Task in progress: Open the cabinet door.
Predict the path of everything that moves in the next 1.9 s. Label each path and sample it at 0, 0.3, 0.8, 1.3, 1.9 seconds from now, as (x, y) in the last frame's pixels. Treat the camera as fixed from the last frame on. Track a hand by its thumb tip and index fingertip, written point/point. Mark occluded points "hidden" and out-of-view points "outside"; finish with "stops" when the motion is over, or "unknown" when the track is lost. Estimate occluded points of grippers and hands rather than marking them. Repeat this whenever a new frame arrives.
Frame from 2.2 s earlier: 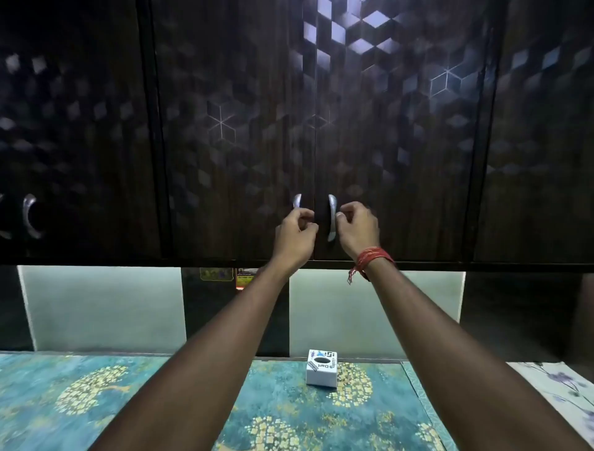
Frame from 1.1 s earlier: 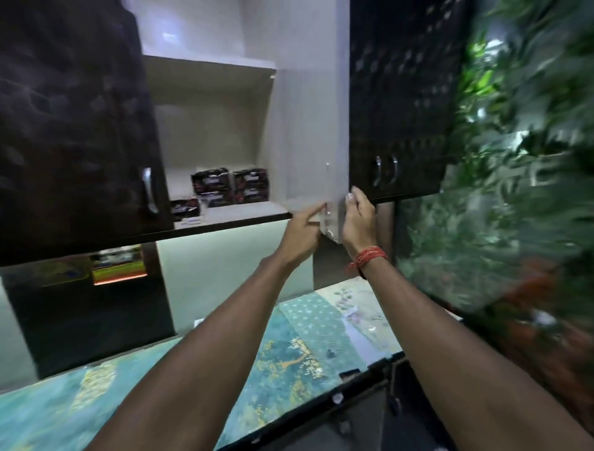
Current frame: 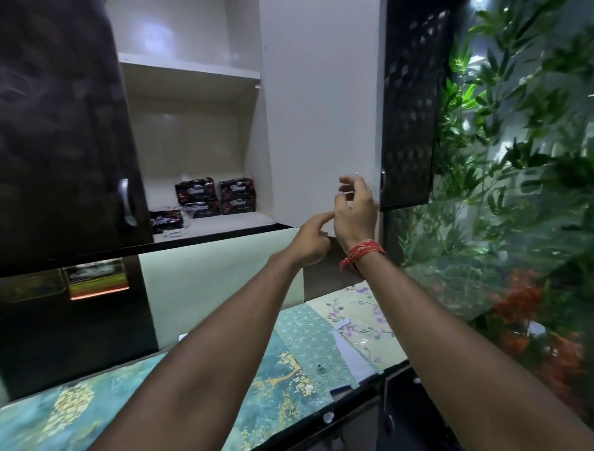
dark cabinet door with white inside: (323, 102) (287, 154) (287, 154) (287, 154) hidden
dark cabinet door with white inside: (58, 126) (58, 126) (36, 131) outside outside
left hand: (322, 247)/(336, 217) (216, 228)/(223, 202) (123, 212)/(127, 201) (70, 231)/(68, 220) outside
right hand: (344, 194)/(339, 181) (249, 204)/(246, 195) (141, 204)/(136, 203) (117, 208)/(96, 216) outside

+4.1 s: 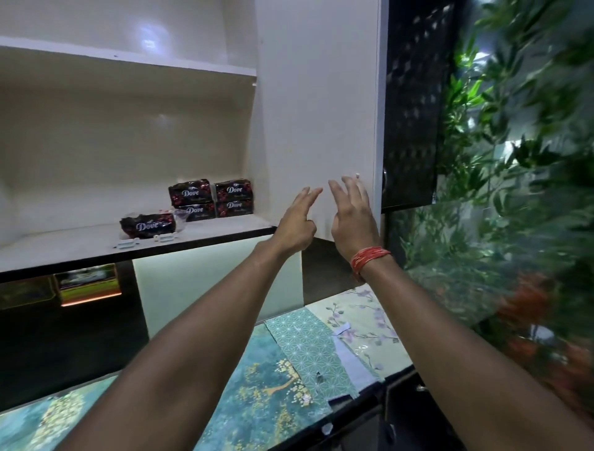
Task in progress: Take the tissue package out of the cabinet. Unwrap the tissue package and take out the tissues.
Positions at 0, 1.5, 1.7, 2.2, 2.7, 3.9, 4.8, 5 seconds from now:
dark cabinet door with white inside: (322, 102) (277, 162) (277, 162) (277, 162) hidden hidden hidden hidden
black and clear Dove tissue wrapper: (149, 225) (141, 223) (137, 217) (138, 241) (138, 347) (132, 376) (114, 414) (102, 421)
stack of white tissues: hidden hidden hidden (134, 234) (105, 317) (109, 304) (111, 281) (125, 295)
left hand: (304, 227)/(317, 189) (117, 223)/(115, 228) (126, 215)/(127, 216) (128, 265)/(108, 245) (127, 389)/(101, 371) (123, 406)/(122, 391) (99, 428)/(99, 424) (84, 438)/outside
right hand: (349, 210)/(334, 180) (160, 212)/(166, 220) (157, 209)/(160, 214) (162, 254)/(172, 239) (150, 358)/(172, 325) (156, 356)/(154, 357) (166, 344)/(167, 343) (179, 355)/(181, 354)

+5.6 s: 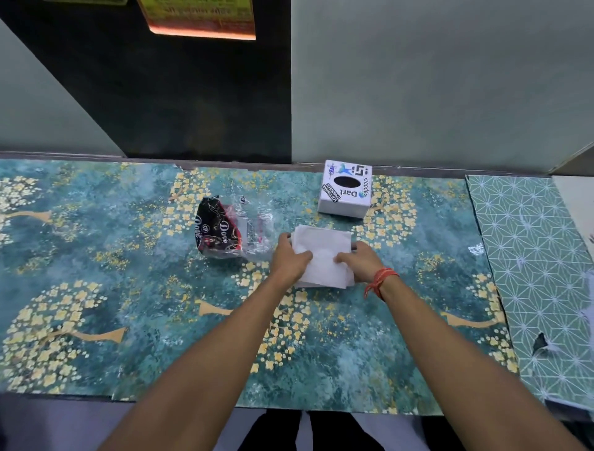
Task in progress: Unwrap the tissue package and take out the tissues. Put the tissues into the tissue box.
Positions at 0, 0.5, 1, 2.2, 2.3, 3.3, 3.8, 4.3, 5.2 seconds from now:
stack of white tissues: (322, 257) (316, 299) (316, 299) (316, 299) (316, 299) (316, 299) (333, 271) (327, 260) (337, 290)
white tissue box with stickers: (346, 189) (343, 187) (330, 195) (323, 236) (322, 238) (363, 238) (386, 242) (348, 265) (322, 280)
left hand: (310, 254)/(290, 236) (307, 225)/(281, 208) (311, 216)/(291, 205) (315, 239)/(310, 248) (313, 238)/(311, 250) (303, 245)/(277, 244) (329, 262)/(301, 259) (299, 234)/(295, 237) (298, 241)/(304, 250)
right hand: (333, 257)/(341, 252) (340, 208)/(341, 191) (343, 188)/(339, 180) (329, 218)/(323, 221) (329, 218)/(321, 223) (398, 226)/(384, 229) (422, 233)/(405, 233) (377, 253)/(364, 257) (338, 246)/(345, 240)

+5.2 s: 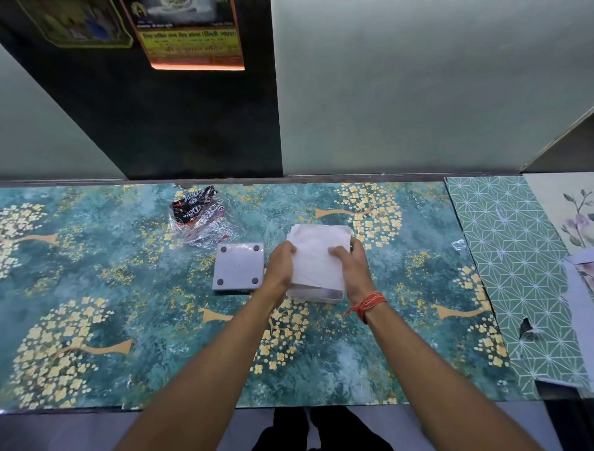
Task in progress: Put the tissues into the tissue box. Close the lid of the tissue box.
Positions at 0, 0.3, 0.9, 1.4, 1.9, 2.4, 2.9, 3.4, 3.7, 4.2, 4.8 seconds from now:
stack of white tissues: (318, 257) (323, 262) (318, 262) (311, 259) (307, 260) (299, 262) (294, 264) (300, 259) (300, 259) hidden hidden
white square lid with four dark feet: (239, 267) (239, 267) (239, 267) (239, 267) (239, 267) (239, 267) (239, 267) (238, 265) (267, 251) (317, 267) (325, 270)
left hand: (293, 244)/(299, 253) (300, 255)/(298, 256) (296, 263)/(287, 265) (297, 264)/(291, 245) (300, 270)/(302, 252) (300, 283)/(300, 250) (299, 289)/(299, 251) (226, 273)/(220, 272) (244, 254)/(252, 248) (293, 271)/(303, 274) (301, 275)/(304, 283)
right hand: (330, 246)/(336, 240) (338, 260)/(344, 251) (332, 263)/(348, 250) (335, 269)/(339, 249) (324, 272)/(315, 258) (318, 278)/(318, 258) (312, 283)/(311, 258) (257, 271)/(258, 265) (295, 253)/(293, 241) (346, 268)/(342, 260) (353, 274)/(350, 267)

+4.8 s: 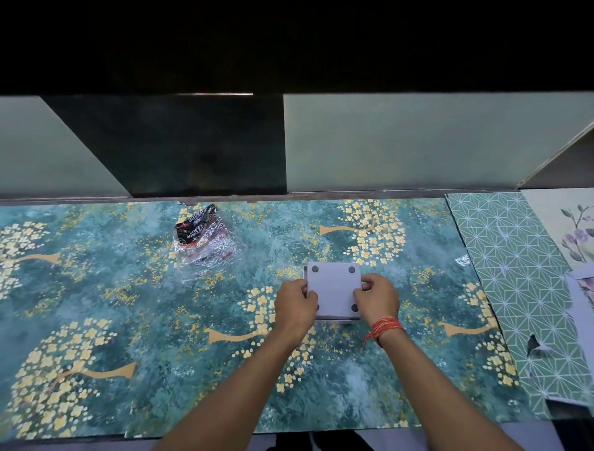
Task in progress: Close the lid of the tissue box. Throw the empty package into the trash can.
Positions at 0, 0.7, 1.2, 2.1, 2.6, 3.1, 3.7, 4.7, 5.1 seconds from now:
black and clear Dove tissue wrapper: (205, 240) (205, 240) (205, 240) (205, 240) (205, 240) (205, 240) (214, 258) (288, 414) outside
white tissue box with stickers: (331, 302) (331, 302) (332, 302) (315, 262) (315, 220) (320, 221) stops
left hand: (308, 294)/(311, 302) (305, 295)/(302, 287) (314, 289)/(305, 304) (293, 256)/(297, 259) (300, 231)/(303, 215) (299, 224)/(287, 215) (189, 277)/(194, 278) (250, 442)/(258, 422) outside
right hand: (361, 292)/(357, 285) (360, 293)/(354, 284) (346, 294)/(348, 296) (325, 254)/(329, 248) (331, 216)/(327, 212) (335, 215)/(346, 207) (242, 255)/(246, 256) (336, 411)/(334, 416) outside

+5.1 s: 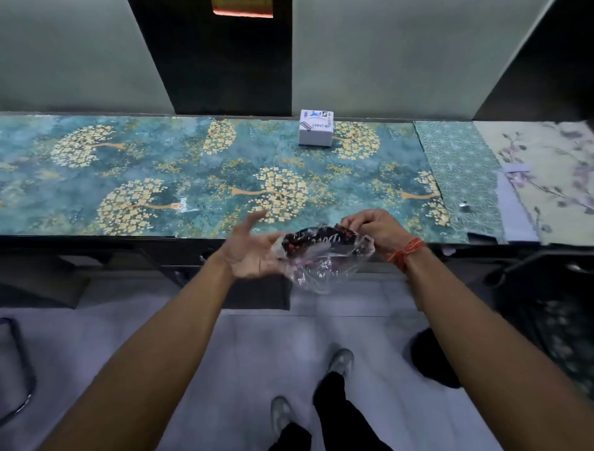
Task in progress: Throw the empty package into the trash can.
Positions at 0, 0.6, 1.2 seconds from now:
black and clear Dove tissue wrapper: (323, 253) (449, 310) (534, 375)
left hand: (279, 223)/(303, 243) (433, 331)/(447, 312) (502, 373)/(518, 381)
right hand: (357, 241)/(350, 236) (459, 330)/(466, 313) (549, 421)/(562, 349)

